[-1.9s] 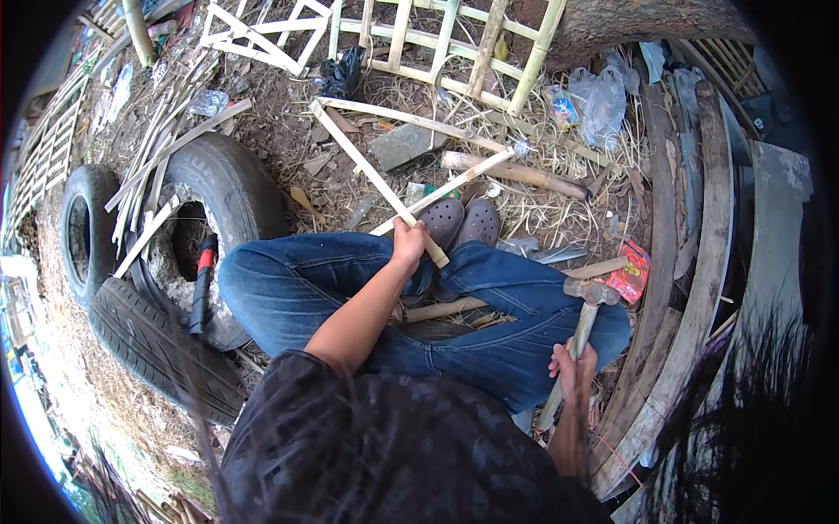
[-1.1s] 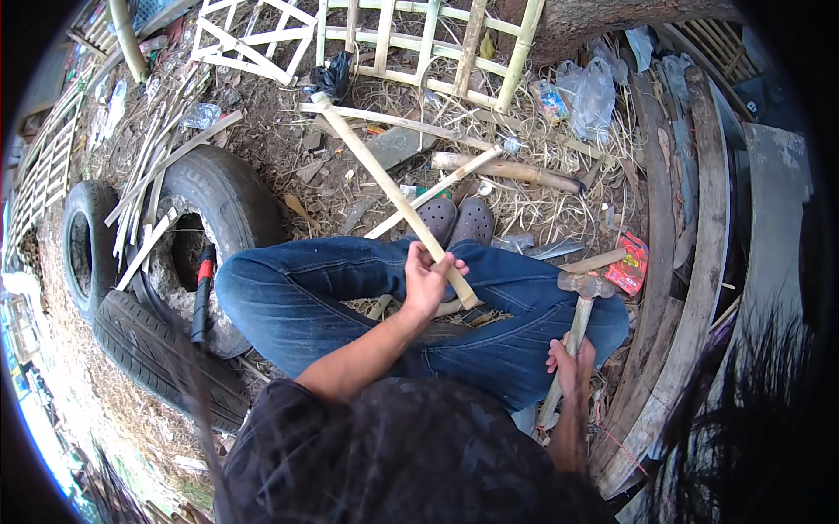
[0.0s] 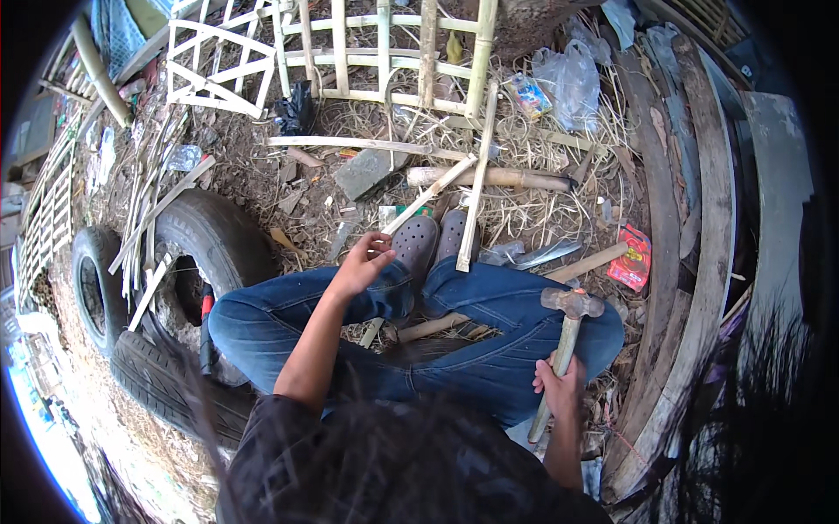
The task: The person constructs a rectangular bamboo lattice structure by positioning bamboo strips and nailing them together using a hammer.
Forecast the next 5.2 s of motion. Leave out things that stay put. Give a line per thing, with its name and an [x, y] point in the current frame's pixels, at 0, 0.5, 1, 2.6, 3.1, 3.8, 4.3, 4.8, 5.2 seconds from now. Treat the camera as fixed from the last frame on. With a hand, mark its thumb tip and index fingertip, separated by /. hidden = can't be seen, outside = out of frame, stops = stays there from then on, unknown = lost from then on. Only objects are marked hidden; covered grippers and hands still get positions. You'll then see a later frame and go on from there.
wooden-handled hammer: [562, 356] [573, 353] [568, 356] [562, 357] [559, 356] [562, 350] [568, 282] [541, 203] [547, 220]
single bamboo strip: [480, 177] [521, 178] [543, 176] stops
two bamboo strips nailed in a V: [419, 203] [419, 203] [424, 200] [417, 195] [413, 184] [482, 201] [345, 215] [307, 228] [328, 228]
left hand: [398, 254]/[392, 239] [525, 239]/[518, 237] [394, 230]/[391, 227] [386, 240]/[376, 232] [386, 231]/[369, 239] [409, 238]/[377, 232] [296, 247]/[258, 256] [277, 268]/[240, 282] [300, 264]/[261, 278]
right hand: [539, 363]/[548, 364] [548, 362]/[557, 359] [544, 362]/[553, 361] [541, 361]/[550, 365] [541, 360]/[550, 364] [541, 358]/[549, 361] [562, 309]/[570, 309] [546, 215]/[548, 203] [541, 230]/[543, 212]

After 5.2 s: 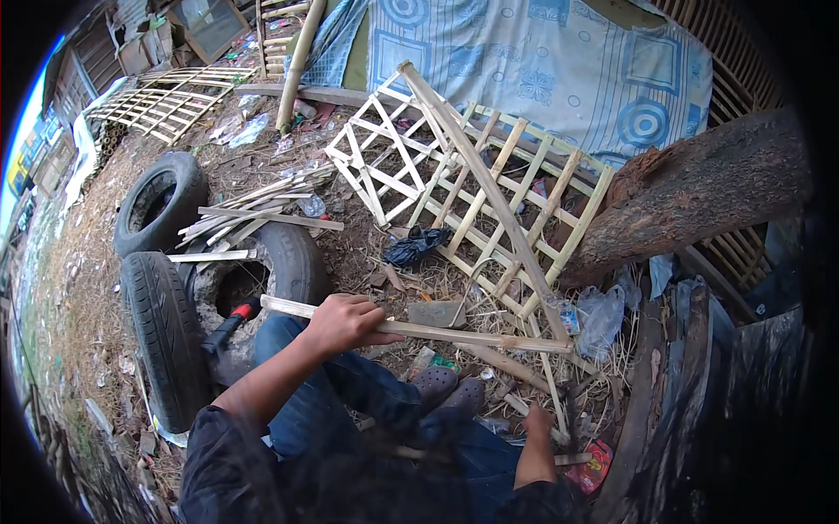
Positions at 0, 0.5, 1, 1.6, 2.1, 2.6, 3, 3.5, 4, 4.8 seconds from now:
two bamboo strips nailed in a V: [413, 330] [403, 352] [386, 346] [349, 341] [368, 343] [379, 350] [368, 353] [375, 341] [395, 325] [417, 296]
left hand: [393, 336]/[366, 325] [386, 356]/[361, 340] [370, 345]/[347, 321] [327, 333]/[296, 317] [340, 337]/[313, 322] [347, 344]/[320, 329] [344, 347]/[321, 331] [354, 326]/[354, 298] [392, 334]/[391, 317] [429, 339]/[435, 327]
right hand: [528, 423]/[535, 411] [621, 348]/[639, 324] [557, 295]/[554, 297] [579, 284]/[573, 286] [535, 362]/[538, 340] [522, 369]/[521, 352] [504, 388]/[507, 373] [477, 419]/[487, 403] [477, 419]/[497, 394] [474, 421]/[485, 409]

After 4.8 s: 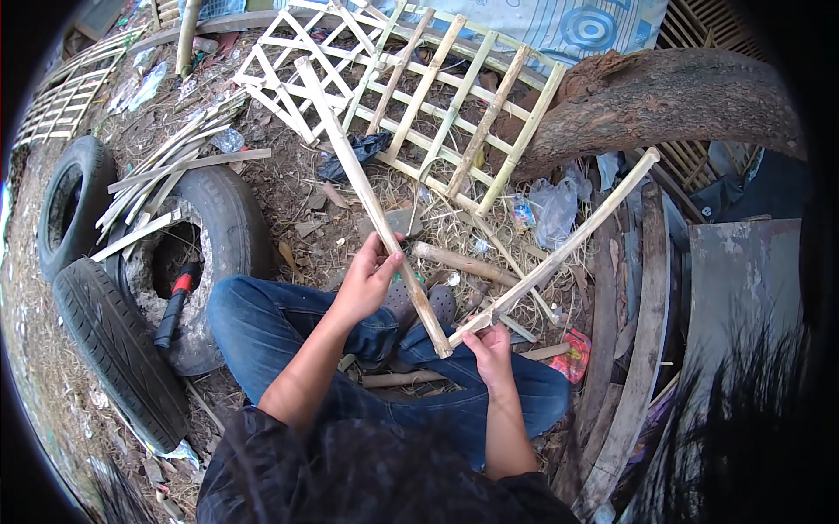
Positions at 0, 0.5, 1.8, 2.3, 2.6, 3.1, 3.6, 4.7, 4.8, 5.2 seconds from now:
two bamboo strips nailed in a V: [372, 210] [395, 204] [426, 216] [417, 227] [430, 219] [430, 215] [427, 215] [375, 173] [372, 169] [343, 139]
left hand: [400, 255]/[401, 240] [420, 263]/[422, 245] [435, 274]/[440, 259] [429, 277]/[423, 253] [426, 318]/[431, 301] [419, 327]/[426, 315] [397, 322]/[408, 310] [315, 269]/[330, 261] [318, 266]/[332, 257] [339, 246]/[349, 231]
right hand: [465, 334]/[471, 318] [462, 343]/[465, 327] [439, 357]/[440, 342] [440, 351]/[438, 330] [433, 341]/[432, 321] [423, 337]/[424, 317] [443, 334]/[452, 298] [425, 327]/[425, 301] [422, 326]/[422, 301] [405, 326]/[404, 302]

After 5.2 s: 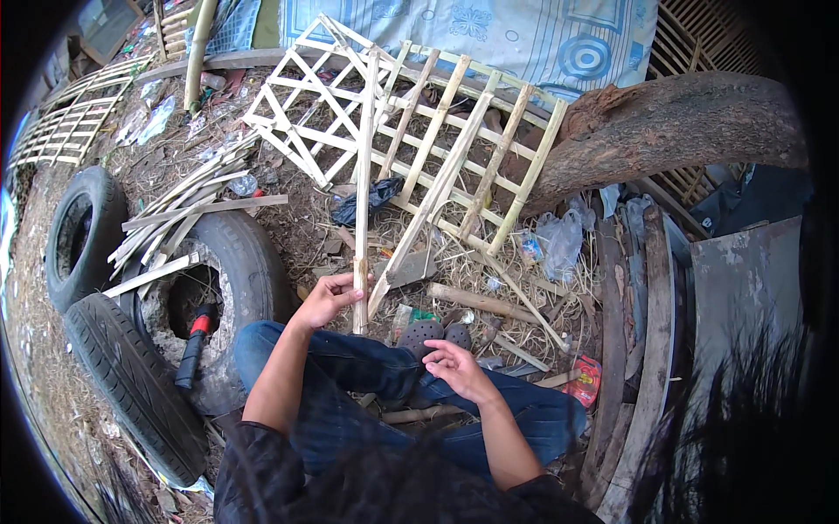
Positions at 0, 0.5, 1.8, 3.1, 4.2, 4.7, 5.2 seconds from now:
single bamboo strip: [523, 296] [523, 296] [523, 296] [523, 296] [515, 305] [523, 311] [576, 315]
two bamboo strips nailed in a V: [363, 190] [361, 212] [376, 182] [334, 265] outside [474, 194] [490, 154]
left hand: [364, 294]/[372, 279] [395, 307]/[398, 287] [386, 302]/[394, 288] [362, 347]/[362, 335] [185, 17]/[181, 38] [331, 136]/[354, 126] [288, 74]/[306, 52]
right hand: [428, 367]/[426, 345] [435, 360]/[432, 339] [476, 335]/[473, 331] [478, 358]/[486, 348] [520, 326]/[534, 310] [531, 332]/[535, 327] [601, 348]/[600, 343]

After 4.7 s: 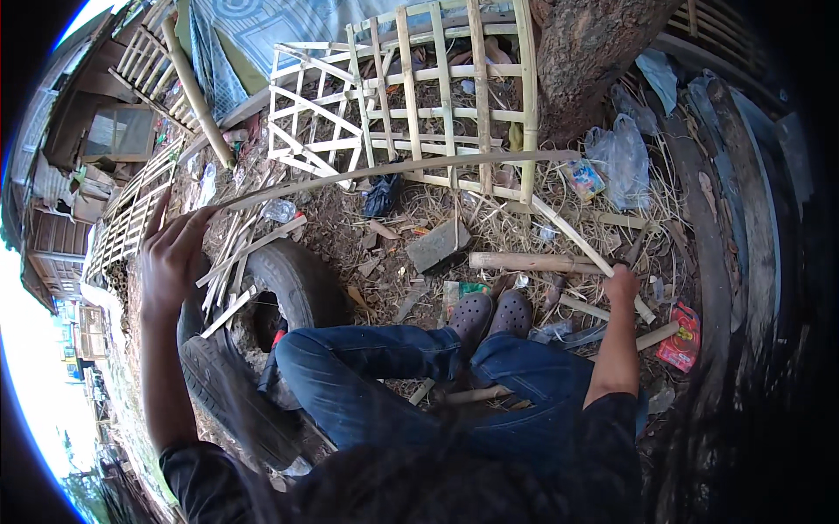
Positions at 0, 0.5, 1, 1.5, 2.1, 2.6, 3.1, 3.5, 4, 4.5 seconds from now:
single bamboo strip: [596, 257] [657, 253] [637, 227] [615, 246] [632, 196] [656, 172] [489, 182] [478, 172] [735, 235] [647, 182]
two bamboo strips nailed in a V: [387, 169] [319, 141] [274, 234] [373, 302] [456, 317] [408, 262] [282, 187] [199, 120] outside [336, 162]
left hand: [193, 221]/[205, 203] [150, 208]/[147, 191] [175, 196]/[165, 193] [317, 283]/[312, 276] [363, 304]/[358, 299] [313, 285]/[309, 283] [191, 285]/[187, 281] [118, 265]/[111, 258] [114, 140]/[99, 160] [266, 272]/[240, 286]
right hand: [609, 281]/[614, 274] [692, 295]/[691, 288] [684, 298]/[684, 289] [660, 306]/[661, 298] [655, 292]/[657, 292] [665, 287]/[660, 292] [532, 303]/[533, 303] [498, 296]/[498, 299] [621, 312]/[603, 322] [552, 313]/[541, 329]

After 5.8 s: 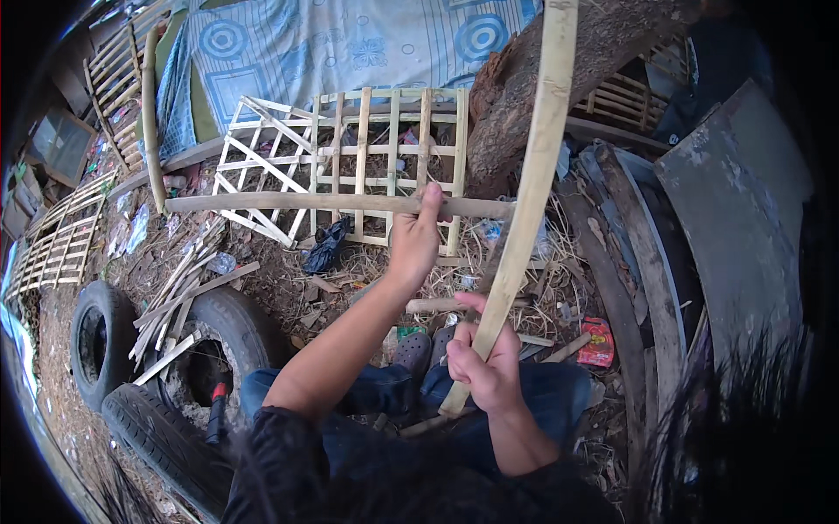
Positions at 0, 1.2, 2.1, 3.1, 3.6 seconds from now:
single bamboo strip: [535, 190] [555, 223] [364, 218] [451, 162] [449, 215]
two bamboo strips nailed in a V: [341, 202] [317, 248] [342, 326] [408, 263] [452, 267]
left hand: [434, 185]/[447, 211] [387, 224]/[402, 238] [431, 320]/[427, 300] [255, 297]/[279, 297] [361, 317]/[349, 308]
right hand: [451, 343]/[457, 297] [469, 340]/[475, 324] [399, 315]/[400, 304] [511, 230]/[525, 224] [489, 250]/[496, 244]

